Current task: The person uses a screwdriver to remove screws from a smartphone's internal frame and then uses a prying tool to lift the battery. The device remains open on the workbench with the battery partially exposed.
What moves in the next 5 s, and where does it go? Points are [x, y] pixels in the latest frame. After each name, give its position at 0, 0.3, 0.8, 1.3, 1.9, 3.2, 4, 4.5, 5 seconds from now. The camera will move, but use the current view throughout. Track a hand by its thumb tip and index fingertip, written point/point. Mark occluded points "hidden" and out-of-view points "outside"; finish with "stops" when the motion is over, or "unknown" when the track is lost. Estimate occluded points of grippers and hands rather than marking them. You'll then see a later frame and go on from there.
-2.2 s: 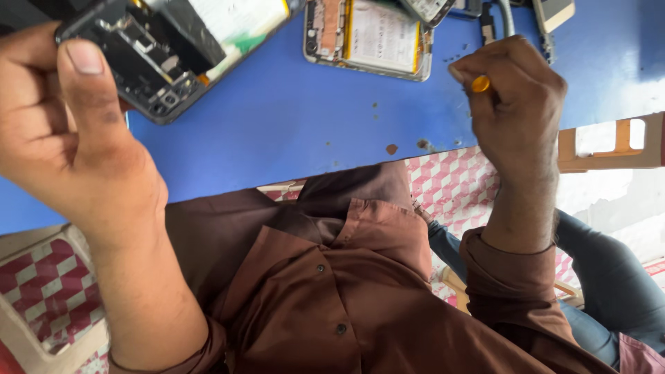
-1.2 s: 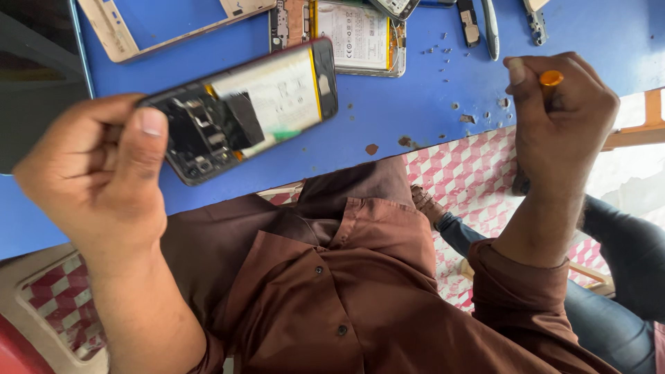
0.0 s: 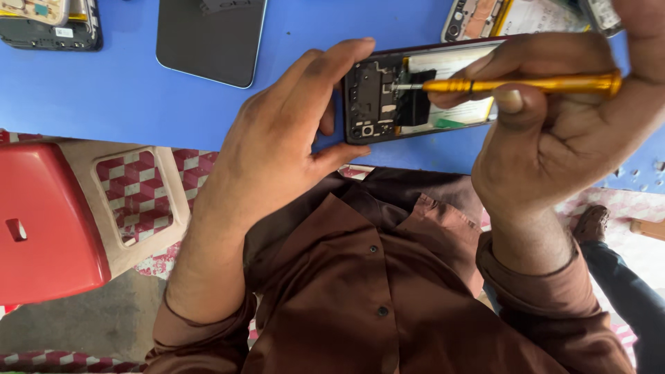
open black smartphone with exposed battery: [436, 89] [440, 84] [428, 72] [412, 80] [401, 95] [402, 92] [383, 85] [380, 88] [373, 86]
orange precision screwdriver: [511, 85] [467, 94] [453, 92] [445, 95] [415, 67] [406, 41] [353, 29] [362, 38] [353, 51]
left hand: [372, 158]/[369, 43] [372, 156]/[364, 35] [371, 153]/[360, 32] [368, 155]/[349, 35] [374, 157]/[347, 58] [356, 153]/[322, 39] [353, 151]/[314, 27] [351, 159]/[311, 26] [351, 147]/[305, 15]
right hand: [499, 80]/[616, 5] [476, 85]/[603, 10] [458, 91]/[538, 40] [429, 84]/[423, 69] [386, 38]/[398, 13] [380, 56]/outside [323, 20]/outside [342, 59]/outside [339, 70]/outside

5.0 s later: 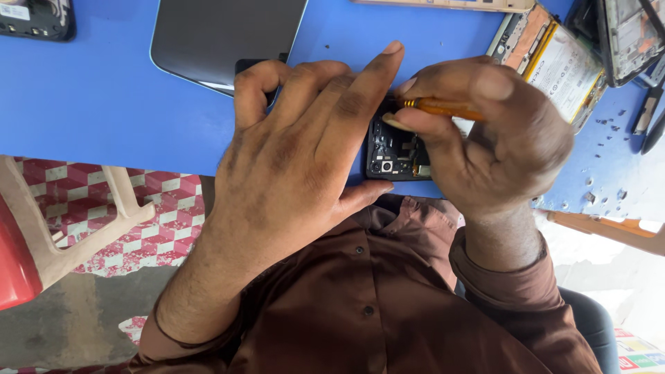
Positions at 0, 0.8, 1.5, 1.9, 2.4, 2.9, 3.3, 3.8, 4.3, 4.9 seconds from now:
open black smartphone with exposed battery: [447, 139] [448, 136] [468, 162] [479, 174] [497, 187] [510, 191] [503, 183] [488, 183] [481, 185] [472, 182]
orange precision screwdriver: [445, 107] [454, 97] [457, 99] [459, 117] [493, 100] [479, 104] [465, 127] [456, 121] [472, 111] [451, 135]
left hand: [393, 185]/[393, 55] [395, 189]/[391, 44] [392, 203]/[395, 57] [392, 204]/[401, 60] [392, 207]/[410, 63] [399, 209]/[423, 63] [396, 203]/[418, 61] [397, 206]/[414, 62] [394, 212]/[399, 65] [388, 213]/[389, 57]
right hand: [402, 109]/[493, 54] [417, 95]/[508, 40] [407, 112]/[495, 53] [428, 104]/[488, 87] [426, 115]/[528, 62] [436, 109]/[513, 72] [435, 115]/[482, 104] [406, 120]/[460, 93] [405, 117]/[492, 63] [388, 136]/[451, 85]

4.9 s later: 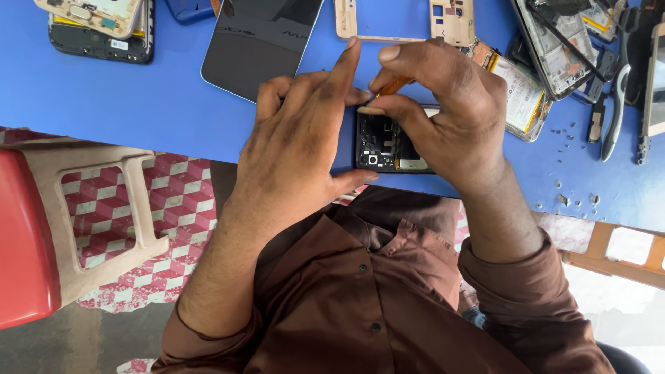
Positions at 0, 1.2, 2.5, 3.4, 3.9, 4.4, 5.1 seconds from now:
open black smartphone with exposed battery: [424, 138] [427, 138] [427, 137] [435, 140] [444, 137] stops
orange precision screwdriver: [393, 86] [398, 82] [434, 75] [524, 112] [537, 130] [530, 133] [526, 126]
left hand: [374, 185]/[354, 48] [370, 182]/[349, 47] [374, 183]/[354, 44] [376, 122]/[383, 101] [380, 106]/[381, 109] [374, 101]/[377, 103] [396, 145]/[396, 81]
right hand: [359, 99]/[380, 45] [381, 98]/[399, 54] [396, 69]/outside [485, 112]/[608, 74] [508, 131]/[615, 109] [504, 135]/[605, 112] [506, 128]/[605, 106]

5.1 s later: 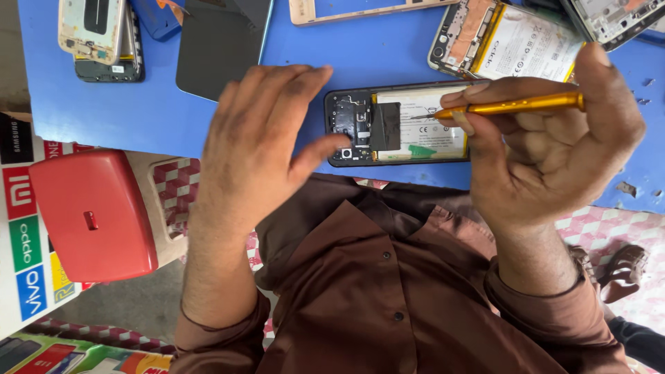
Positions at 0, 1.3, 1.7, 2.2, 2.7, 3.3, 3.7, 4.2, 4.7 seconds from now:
open black smartphone with exposed battery: [405, 125] [369, 132] [354, 129] [346, 133] [342, 136] [340, 134] [338, 136] [375, 132] [414, 103]
orange precision screwdriver: [499, 108] [337, 74] [337, 76] [304, 84] [287, 83] [336, 75] [424, 67] [583, 125] [522, 129]
left hand: [349, 142]/[324, 72] [323, 173]/[280, 63] [314, 169]/[267, 63] [311, 173]/[262, 65] [311, 173]/[259, 62] [313, 176]/[261, 63] [313, 177]/[270, 64] [327, 162]/[323, 69] [341, 102]/[352, 35]
right hand: [482, 111]/[604, 71] [339, 67]/[352, 3] [339, 76]/[359, 21] [315, 86]/[301, 28] [298, 84]/[268, 20] [341, 72]/[344, 21] [406, 50]/outside [574, 114]/[653, 56] [462, 117]/[502, 111]

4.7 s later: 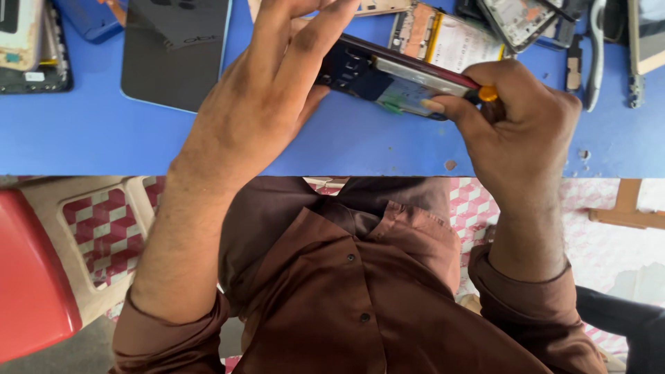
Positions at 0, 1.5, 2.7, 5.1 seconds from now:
open black smartphone with exposed battery: [395, 81] [363, 69] [425, 79] [348, 81]
orange precision screwdriver: [488, 100] [442, 82] [560, 236] hidden
left hand: [322, 86]/[342, 10] [342, 154]/[340, 143] [466, 177]/[476, 131] [342, 130]/[307, 38]
right hand: [434, 94]/[469, 85] [398, 85]/[415, 44] [503, 202]/[525, 180] unknown

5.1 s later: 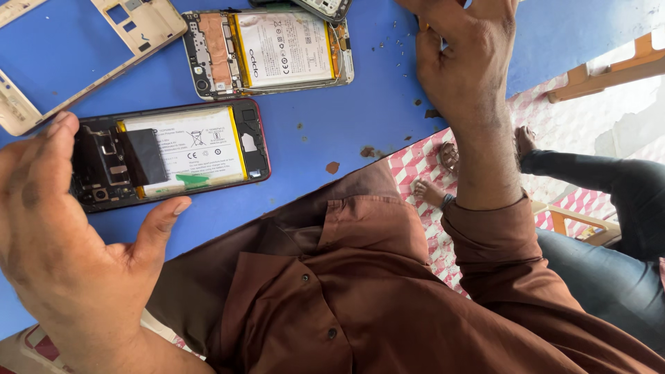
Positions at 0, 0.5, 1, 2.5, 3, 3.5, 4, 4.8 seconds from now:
open black smartphone with exposed battery: [166, 154] [168, 160] [169, 160] [184, 170] [186, 176] [179, 188] [137, 216] [133, 220]
gray and white toothbrush: outside outside outside outside outside [378, 82] [303, 162] [208, 225]
left hand: [191, 204]/[70, 150] [191, 205]/[68, 149] [197, 204]/[65, 141] [152, 207]/[84, 174] [162, 206]/[92, 176] [159, 207]/[70, 172] [81, 214]/[50, 186] [197, 250]/[64, 182]

